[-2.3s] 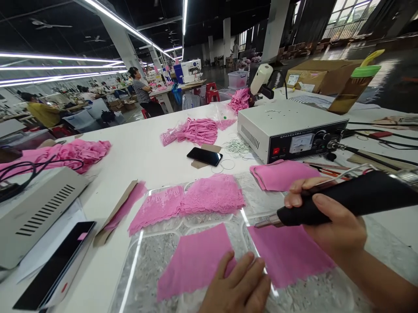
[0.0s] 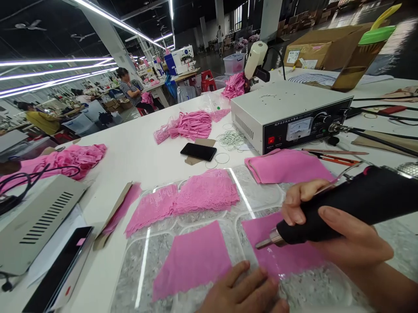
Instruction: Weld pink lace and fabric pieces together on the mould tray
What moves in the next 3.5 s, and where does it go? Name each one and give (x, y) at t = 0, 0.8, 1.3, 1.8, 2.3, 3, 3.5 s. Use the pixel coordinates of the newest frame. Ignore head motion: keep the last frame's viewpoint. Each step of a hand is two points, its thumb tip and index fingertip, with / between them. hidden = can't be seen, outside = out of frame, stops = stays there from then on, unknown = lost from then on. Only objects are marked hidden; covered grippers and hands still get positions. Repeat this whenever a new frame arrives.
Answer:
black handheld ultrasonic welder: (346, 206) (382, 195) (373, 193) (373, 191) (396, 190) outside outside
left hand: (280, 312)/(284, 304) (271, 299)/(272, 284) (263, 272)/(256, 241) (261, 269)/(255, 240) (258, 264)/(253, 239) (252, 265)/(251, 241) (251, 263)/(253, 240)
right hand: (317, 205)/(308, 202) (354, 188)/(346, 185) (335, 185)/(336, 182) (337, 183)/(335, 180) (348, 182)/(346, 181) (380, 175)/(377, 172) (389, 172)/(386, 172)

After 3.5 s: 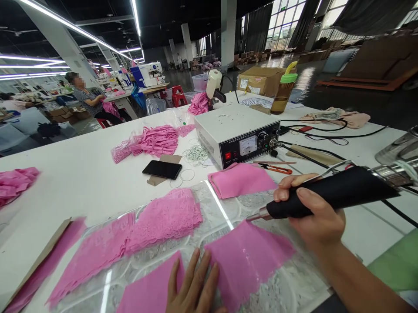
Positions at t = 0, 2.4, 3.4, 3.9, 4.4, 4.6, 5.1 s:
black handheld ultrasonic welder: (327, 193) outside (409, 221) (319, 229) hidden hidden hidden
pink layered lace and fabric panel: (248, 257) (248, 257) (248, 254) (235, 244) outside outside outside
pink layered lace and fabric panel: (149, 290) (149, 290) (149, 290) (149, 290) (149, 290) (149, 290) outside
right hand: (301, 190)/(300, 189) (398, 216)/(385, 208) (399, 208)/(393, 200) unknown

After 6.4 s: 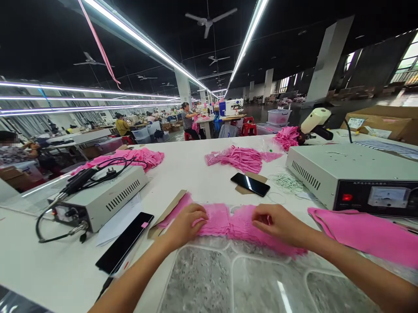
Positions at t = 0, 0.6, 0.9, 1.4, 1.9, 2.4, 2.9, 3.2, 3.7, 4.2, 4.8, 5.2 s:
pink layered lace and fabric panel: (210, 220) (201, 216) stops
sheer pink lace piece: (251, 223) (255, 221) (260, 229) (248, 282) stops
sheer pink lace piece: hidden hidden hidden (261, 223) (256, 224) (255, 225) (298, 213) (406, 278) outside outside stops
plain pink fabric piece: hidden hidden hidden hidden hidden hidden hidden hidden hidden (387, 232) (374, 228) (371, 227)
left hand: (205, 222)/(209, 223) (239, 215)/(238, 214) (222, 241)/(228, 249) (229, 241)/(232, 241) (243, 225)/(240, 223) (241, 221)/(237, 218) (286, 226)/(283, 229) (323, 278)/(327, 282) outside (333, 249)/(338, 244) (343, 232)/(336, 221) (341, 225)/(334, 216)
right hand: (254, 223)/(256, 228) (271, 238)/(271, 236) (287, 253)/(275, 258) (251, 233)/(250, 234) (243, 225)/(252, 233) (250, 211)/(255, 221) (299, 198)/(298, 207) (413, 268)/(411, 282) outside outside/(401, 268) (378, 250)/(382, 249) (360, 241)/(363, 236)

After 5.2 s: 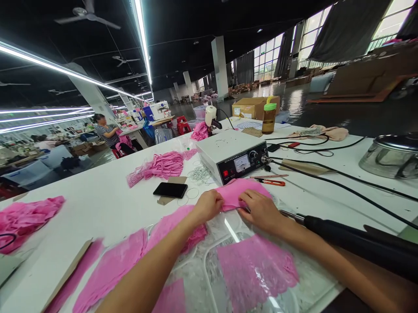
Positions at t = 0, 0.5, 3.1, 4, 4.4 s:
plain pink fabric piece: (238, 194) (235, 195) (254, 253) (261, 254) (260, 253)
left hand: (227, 201)/(225, 195) (222, 200)/(220, 196) (311, 284)/(296, 272) (296, 283)/(289, 275) (299, 270)/(299, 272)
right hand: (238, 207)/(239, 201) (243, 203)/(247, 203) (312, 261)/(314, 272) (310, 262)/(317, 272) (305, 256)/(313, 267)

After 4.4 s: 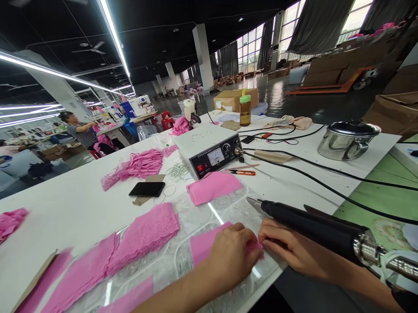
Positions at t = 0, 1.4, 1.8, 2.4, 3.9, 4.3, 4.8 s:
plain pink fabric piece: (219, 243) hidden (188, 292) stops
plain pink fabric piece: hidden (165, 308) (169, 308) (162, 294) outside outside outside
left hand: (258, 252)/(258, 254) outside outside outside outside outside outside

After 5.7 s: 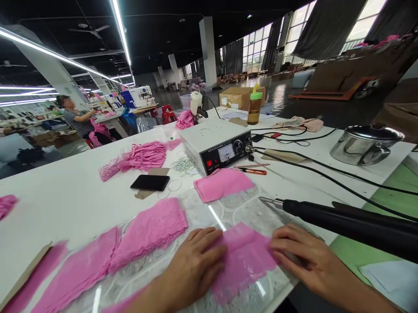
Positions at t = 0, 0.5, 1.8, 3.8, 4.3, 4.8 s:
plain pink fabric piece: (243, 256) (250, 250) (263, 244) (242, 259) stops
left hand: (220, 261)/(230, 251) (224, 267)/(235, 251) (262, 261)/(270, 248) (221, 303)/(221, 307) (227, 307)/outside (218, 309)/(230, 303)
right hand: (275, 253)/(268, 253) (283, 251)/(278, 243) (294, 254)/(285, 246) unknown

